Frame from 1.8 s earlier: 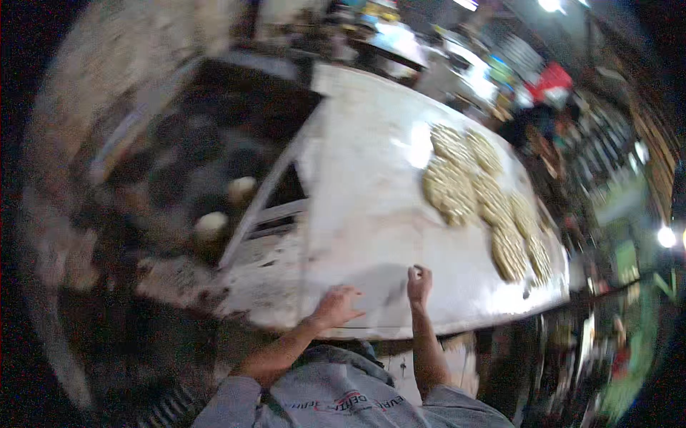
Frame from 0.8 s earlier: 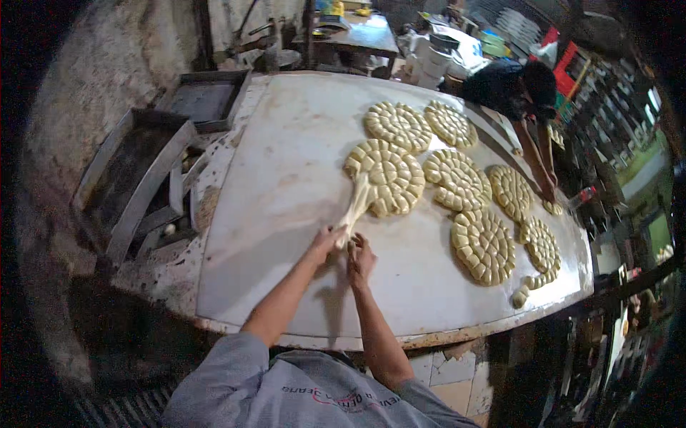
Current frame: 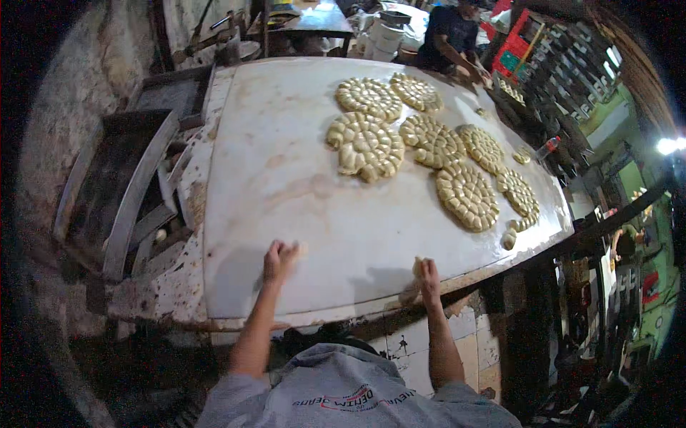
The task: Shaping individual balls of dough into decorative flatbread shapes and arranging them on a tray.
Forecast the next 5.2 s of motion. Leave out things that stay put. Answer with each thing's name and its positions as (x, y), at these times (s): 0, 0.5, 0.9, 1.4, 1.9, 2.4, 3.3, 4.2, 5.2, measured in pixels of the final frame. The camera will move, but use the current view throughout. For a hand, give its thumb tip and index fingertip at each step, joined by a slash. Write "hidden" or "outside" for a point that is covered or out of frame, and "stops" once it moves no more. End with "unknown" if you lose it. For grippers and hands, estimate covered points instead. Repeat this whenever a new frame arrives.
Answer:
small dough ball: (298, 250) (319, 237) (279, 219) (252, 244) (297, 296) (270, 242) (289, 251) (288, 291) (97, 241)
small dough ball: (419, 266) (401, 248) (416, 221) (431, 231) (325, 288) (335, 233) (390, 236) (414, 256) (134, 188)
left hand: (283, 241)/(283, 247) (328, 233)/(322, 233) (283, 213)/(282, 216) (262, 237)/(260, 236) (310, 301)/(313, 287) (301, 246)/(301, 242) (295, 244)/(294, 245) (290, 292)/(295, 283) (295, 265)/(294, 257)
right hand: (420, 265)/(417, 262) (397, 237)/(403, 235) (411, 216)/(415, 215) (424, 225)/(430, 220) (301, 291)/(306, 283) (302, 229)/(318, 208) (386, 227)/(391, 223) (399, 255)/(401, 251) (407, 251)/(408, 247)

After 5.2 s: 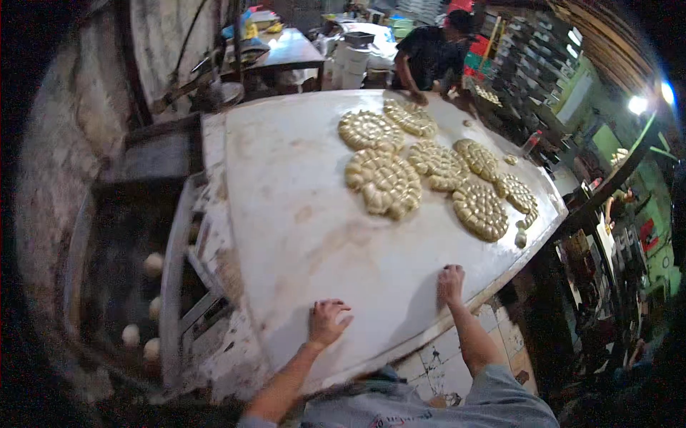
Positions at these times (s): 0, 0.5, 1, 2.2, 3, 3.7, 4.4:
small dough ball: hidden (317, 170) (333, 227) (344, 312) (384, 316) (370, 291) (384, 358)
small dough ball: hidden hidden hidden (408, 287) (436, 291) (436, 261) (406, 312)
left hand: (354, 312)/(349, 305) (335, 164)/(321, 166) (333, 235)/(326, 226) (351, 298)/(340, 302) (395, 306)/(388, 305) (379, 280)/(376, 281) (387, 347)/(390, 352)
right hand: (444, 273)/(445, 269) (443, 245)/(460, 227) (443, 246)/(448, 238) (430, 263)/(433, 260) (434, 283)/(435, 274) (436, 255)/(437, 251) (400, 309)/(394, 310)

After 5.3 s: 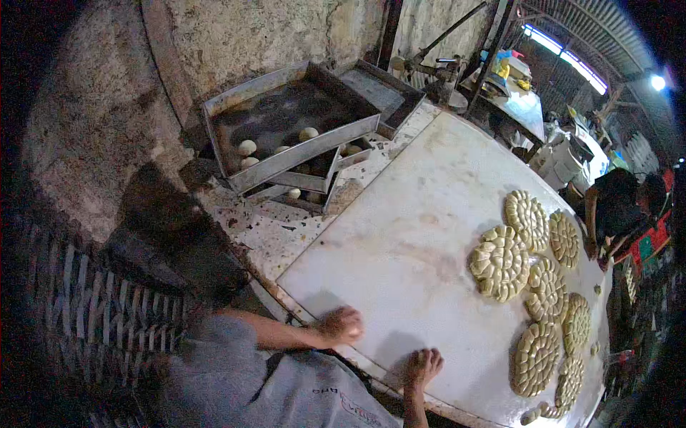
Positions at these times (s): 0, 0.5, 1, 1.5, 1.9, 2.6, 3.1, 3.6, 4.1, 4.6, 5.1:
small dough ball: (349, 327) (355, 313) (272, 137) stops
small dough ball: (424, 364) (446, 357) (353, 214) (293, 134) stops
small dough ball: hidden hidden hidden hidden hidden hidden hidden (387, 344) (343, 298) (345, 311) (369, 315)
small dough ball: hidden hidden hidden hidden hidden (475, 279) (419, 329) (411, 360) (436, 358) (408, 358) (441, 371)
left hand: (358, 329)/(356, 326) (360, 310)/(361, 301) (277, 140)/(280, 121) (264, 290)/(273, 295) (350, 319)/(355, 310) (390, 277)/(390, 275) (398, 302)/(403, 299) (389, 351)/(393, 340) (348, 296)/(350, 291) (365, 314)/(363, 307) (370, 309)/(371, 307)
right hand: (423, 354)/(428, 353) (439, 348)/(446, 344) (340, 223)/(365, 203) (368, 217)/(374, 212) (421, 365)/(424, 366) (490, 274)/(497, 281) (429, 329)/(431, 332) (408, 356)/(410, 353) (446, 366)/(447, 365) (429, 359)/(440, 354) (446, 363)/(451, 359)

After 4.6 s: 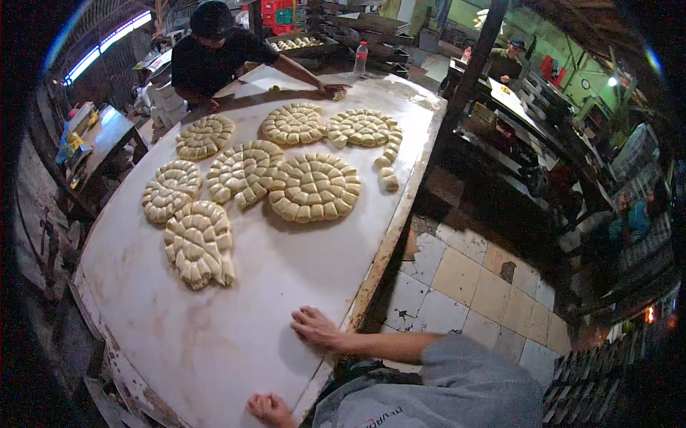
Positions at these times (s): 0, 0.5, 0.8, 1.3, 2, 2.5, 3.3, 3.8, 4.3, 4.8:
small dough ball: (266, 407) (261, 389) (224, 408) hidden hidden hidden hidden hidden hidden hidden
small dough ball: (311, 325) (316, 298) (314, 256) (249, 337) (120, 413) stops
small dough ball: hidden hidden hidden hidden hidden hidden (286, 369) (247, 396) (256, 377) (247, 381)
small dough ball: hidden hidden hidden hidden hidden (239, 258) (300, 367) (313, 300) (293, 299) (297, 274)
left hand: (262, 391)/(257, 393) (255, 389)/(253, 389) (221, 398)/(219, 401) unknown
right hand: (299, 326)/(292, 316) (304, 304)/(300, 299) (300, 265)/(303, 257) (247, 343)/(240, 333) (183, 346)/(188, 341) (234, 249)/(241, 243) (291, 367)/(282, 354) (309, 303)/(307, 288) (281, 306)/(278, 299) (283, 279)/(283, 276)

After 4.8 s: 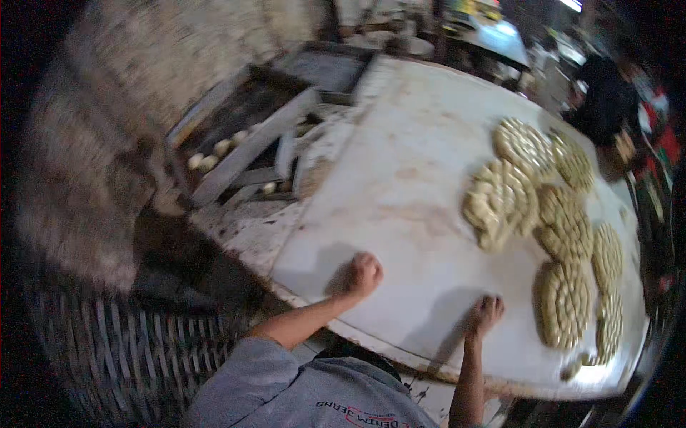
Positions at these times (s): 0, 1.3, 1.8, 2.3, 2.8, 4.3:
small dough ball: (367, 271) (195, 151) stops
small dough ball: (489, 309) (223, 129) stops
small dough ball: hidden hidden hidden hidden (456, 341) (361, 312)
small dough ball: hidden hidden hidden (518, 223) (468, 340) (455, 336)
left hand: (377, 271)/(374, 270) (241, 279)/(259, 277) (334, 256)/(333, 256) (349, 225)/(350, 227) (396, 287)/(403, 289) (374, 308)/(371, 306)
right hand: (484, 299)/(488, 297) (286, 158)/(291, 154) (470, 301)/(476, 301) (520, 211)/(529, 212) (477, 339)/(473, 332) (454, 329)/(461, 322)

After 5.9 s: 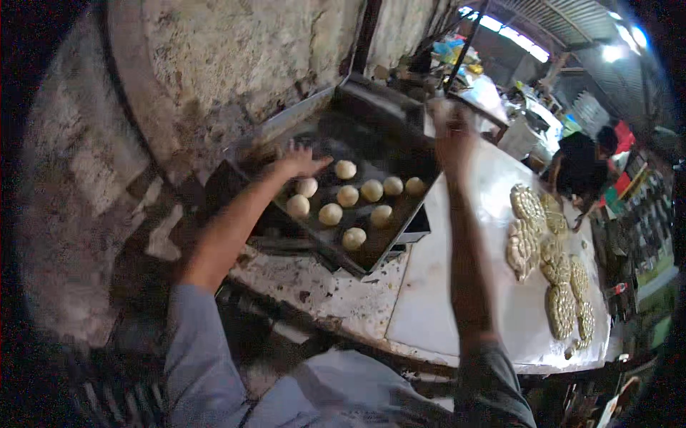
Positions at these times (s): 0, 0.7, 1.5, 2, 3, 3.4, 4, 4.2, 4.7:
small dough ball: (303, 163) (345, 171) (345, 171) (345, 171) (345, 171) (345, 171) (345, 171) (345, 171) hidden
small dough ball: (442, 111) (388, 166) (388, 166) (388, 166) (388, 166) (388, 166) (388, 166) (388, 166) hidden
small dough ball: hidden hidden (507, 274) (498, 344) (502, 316) (458, 326) (441, 333) (440, 295) (457, 306)
small dough ball: hidden hidden (515, 278) (503, 361) (503, 323) (511, 330) (499, 355) (520, 333) (509, 329)
left hand: (331, 160)/(318, 144) (459, 306)/(458, 300) (516, 275)/(509, 277) (507, 350)/(500, 349) (509, 318)/(499, 322) (455, 335)/(445, 326) (450, 331)/(448, 329) (448, 300)/(444, 298) (462, 305)/(460, 305)
right hand: (443, 136)/(454, 125) (516, 328)/(518, 330) (519, 268)/(514, 274) (510, 357)/(505, 357) (539, 316)/(539, 311) (509, 328)/(503, 327) (495, 345)/(502, 342) (510, 331)/(514, 329) (504, 326)/(508, 321)

